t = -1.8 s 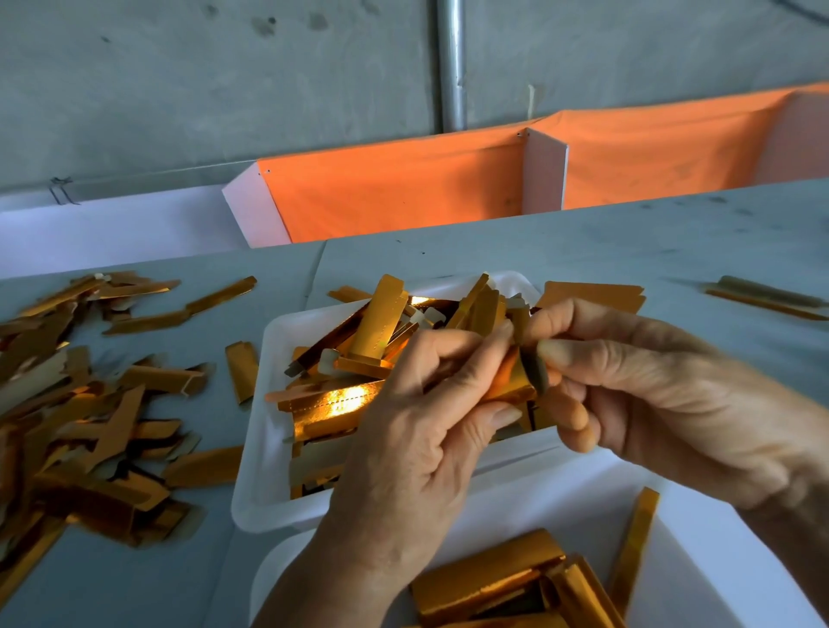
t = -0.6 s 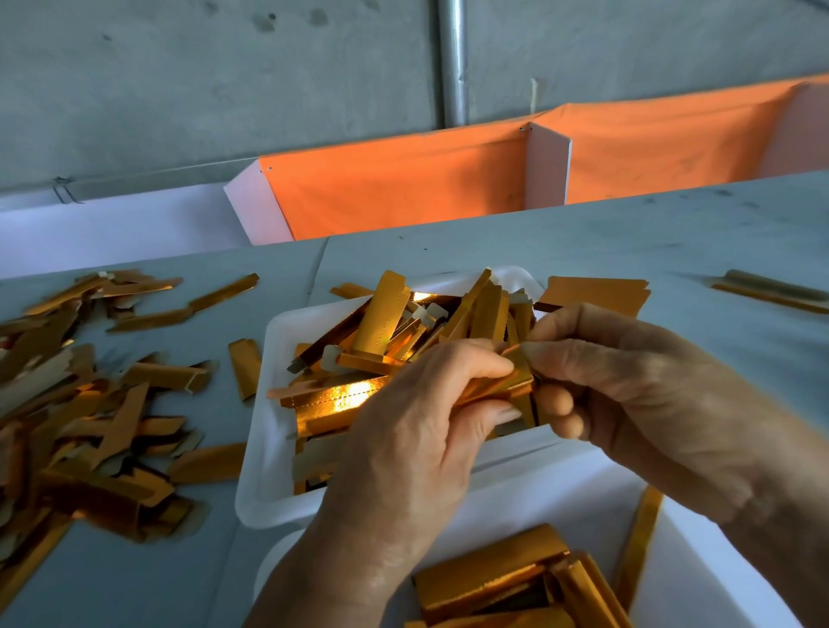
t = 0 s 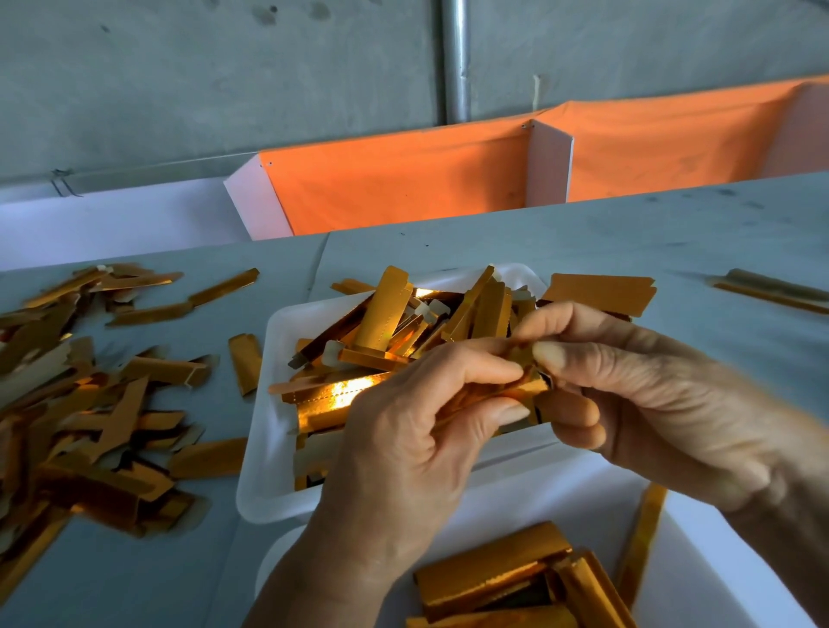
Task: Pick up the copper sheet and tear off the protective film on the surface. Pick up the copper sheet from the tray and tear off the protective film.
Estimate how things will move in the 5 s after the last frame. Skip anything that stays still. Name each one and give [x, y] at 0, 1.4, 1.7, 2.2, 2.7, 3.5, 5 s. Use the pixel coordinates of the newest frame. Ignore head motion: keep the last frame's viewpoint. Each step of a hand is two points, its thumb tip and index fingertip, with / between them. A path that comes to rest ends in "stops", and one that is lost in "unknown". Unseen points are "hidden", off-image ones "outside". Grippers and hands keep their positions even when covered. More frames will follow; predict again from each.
folded copper foil sleeve: [505, 385] [498, 380] [497, 385] [520, 395] [520, 396] [495, 495] [550, 375]
left hand: [514, 396]/[516, 369] [519, 384]/[506, 365] [521, 385]/[511, 366] [557, 428]/[532, 374] [534, 411]/[513, 362] [398, 311]/[393, 280] [541, 395]/[551, 309]
right hand: [553, 369]/[519, 344] [526, 341]/[508, 368] [527, 364]/[483, 352] [502, 381]/[495, 362] [543, 361]/[531, 376] [544, 478]/[569, 464] [637, 386]/[563, 345]

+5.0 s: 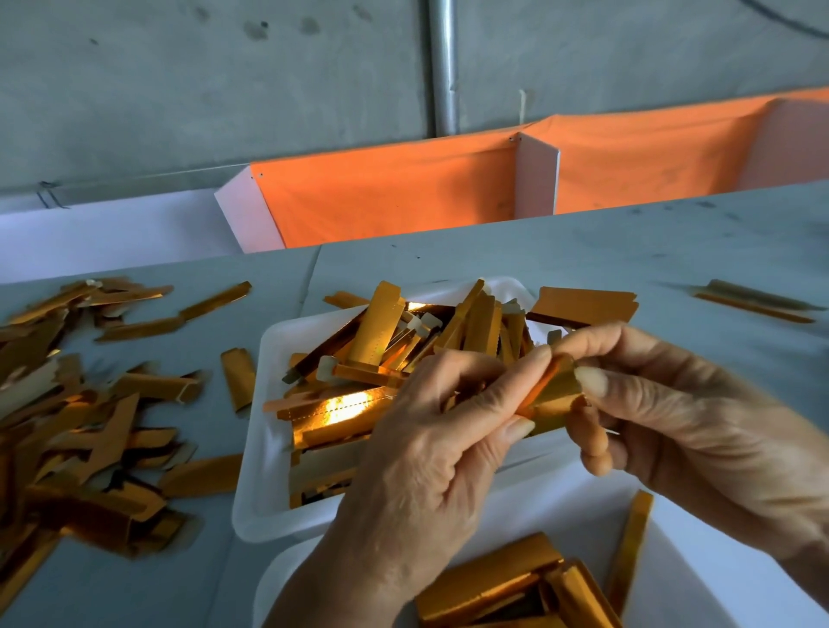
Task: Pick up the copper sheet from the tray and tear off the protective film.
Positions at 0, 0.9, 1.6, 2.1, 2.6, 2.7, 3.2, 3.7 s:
folded copper foil sleeve: [538, 392] [519, 425] [508, 555] stops
narrow perforated copper strip: hidden hidden hidden hidden hidden hidden [444, 350] [357, 337]
creased copper sheet with grey backing: hidden hidden hidden hidden hidden hidden [413, 292] [467, 349]
left hand: [530, 411]/[537, 327] [555, 451]/[532, 352] [354, 339]/[356, 292] unknown
right hand: [618, 405]/[550, 363] [562, 416]/[551, 409] [396, 421]/[382, 437] [380, 407]/[380, 404] [379, 427]/[378, 422] [390, 400]/[387, 408] [473, 314]/[459, 322] [498, 328]/[483, 329]

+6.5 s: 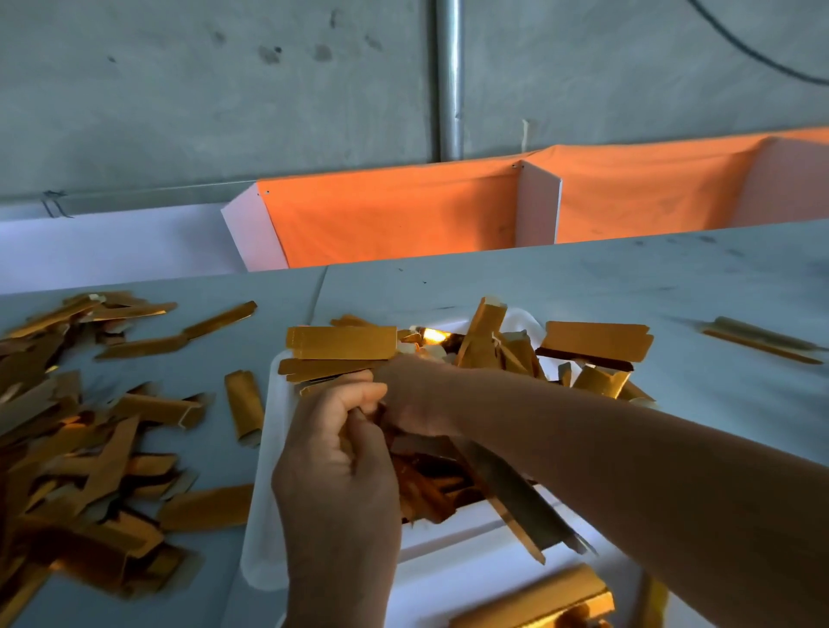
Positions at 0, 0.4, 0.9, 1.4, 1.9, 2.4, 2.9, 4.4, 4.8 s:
copper foil sleeve with end flaps: hidden [440, 275] [479, 376] [505, 433] [529, 408] [524, 397] [518, 401] [524, 426] [525, 429]
left hand: [354, 411]/[388, 382] [378, 378]/[346, 332] [447, 414]/[462, 375] [498, 429]/[508, 434] [534, 434]/[563, 378] [527, 443]/[490, 345] [543, 454]/[507, 364] [562, 463]/[542, 371] [556, 456]/[545, 360]
right hand: [378, 412]/[370, 411] [451, 257]/[466, 253] [508, 389]/[485, 375] [538, 419]/[512, 423] [578, 396]/[558, 376] [546, 405]/[576, 365] [551, 416]/[525, 403] [571, 416]/[561, 412] [584, 432]/[563, 430]

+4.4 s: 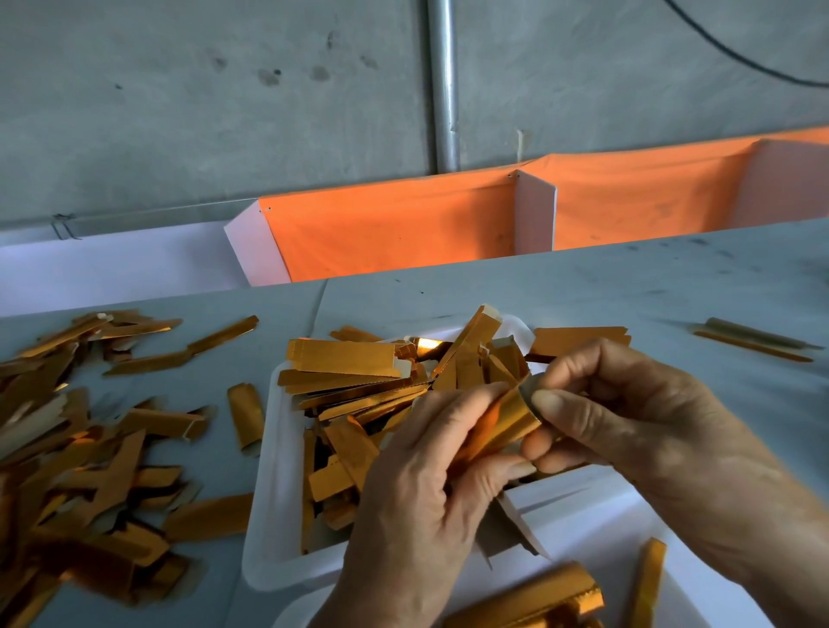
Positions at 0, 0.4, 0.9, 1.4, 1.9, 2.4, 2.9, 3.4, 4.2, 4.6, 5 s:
copper foil sleeve with end flaps: [500, 425] [500, 427] [509, 434] [513, 443] [484, 426] [500, 419] [486, 389] [505, 449] [531, 408] [534, 404] [528, 398]
left hand: [536, 458]/[518, 373] [529, 451]/[520, 362] [532, 455]/[541, 380] [534, 461]/[534, 371] [525, 448]/[497, 383] [525, 442]/[493, 379] [501, 416]/[460, 376] [502, 435]/[518, 426] [522, 471]/[495, 449] [508, 429]/[515, 360] [499, 425]/[502, 351]
right hand: [542, 414]/[533, 410] [550, 427]/[535, 426] [562, 399]/[521, 384] [562, 401]/[545, 423] [530, 402]/[525, 393] [559, 400]/[525, 382] [533, 420]/[510, 378] [552, 409]/[542, 410] [548, 389]/[539, 412] [574, 381]/[552, 405] [558, 384]/[541, 403]

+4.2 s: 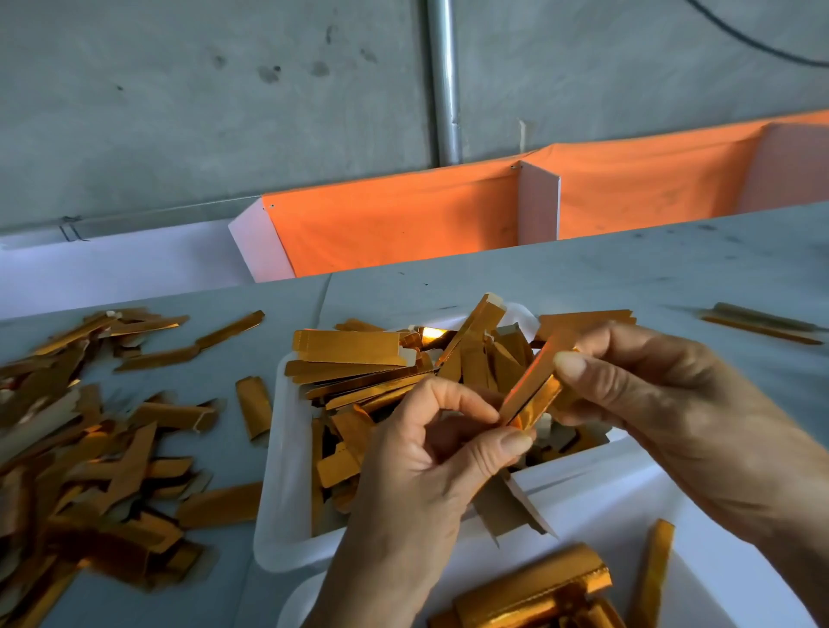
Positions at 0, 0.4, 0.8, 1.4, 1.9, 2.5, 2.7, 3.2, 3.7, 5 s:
copper foil sleeve with end flaps: [535, 386] [538, 382] [532, 377] [539, 369] [535, 394] [542, 418] [544, 424] [508, 415] [508, 429] [511, 448]
left hand: [527, 448]/[500, 428] [512, 408]/[518, 339] [503, 405]/[505, 332] [506, 396]/[503, 333] [552, 433]/[559, 351] [570, 456]/[566, 347] [563, 456]/[567, 352] [532, 436]/[527, 382] [547, 456]/[533, 398] [541, 466]/[532, 406]
right hand: [551, 365]/[543, 390] [577, 356]/[556, 383] [561, 360]/[545, 382] [569, 351]/[552, 376] [591, 374]/[546, 336] [609, 415]/[547, 390] [590, 409]/[545, 393] [612, 396]/[563, 385] [558, 426]/[571, 404] [603, 461]/[561, 411]

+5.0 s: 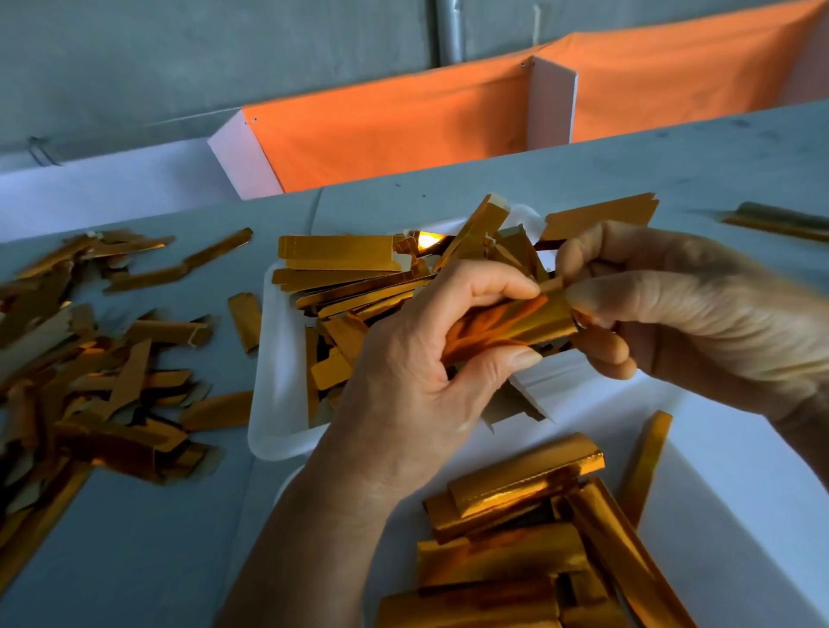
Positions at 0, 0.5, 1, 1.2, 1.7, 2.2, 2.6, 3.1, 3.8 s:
copper foil sleeve with end flaps: [510, 326] [510, 316] [534, 314] [541, 314] [547, 306] [531, 297] [526, 304] [520, 307] [527, 299]
left hand: [542, 346]/[536, 282] [542, 342]/[541, 280] [524, 337]/[525, 262] [528, 337]/[528, 250] [540, 333]/[535, 239] [530, 323]/[529, 240] [528, 322]/[528, 238] [533, 330]/[530, 253] [529, 320]/[525, 245]
right hand: [617, 324]/[570, 284] [605, 307]/[577, 273] [567, 357]/[575, 291] [601, 291]/[579, 282] [578, 283]/[555, 266] [549, 274]/[531, 274] [548, 277]/[537, 281] [573, 273]/[545, 279] [565, 264]/[544, 288]

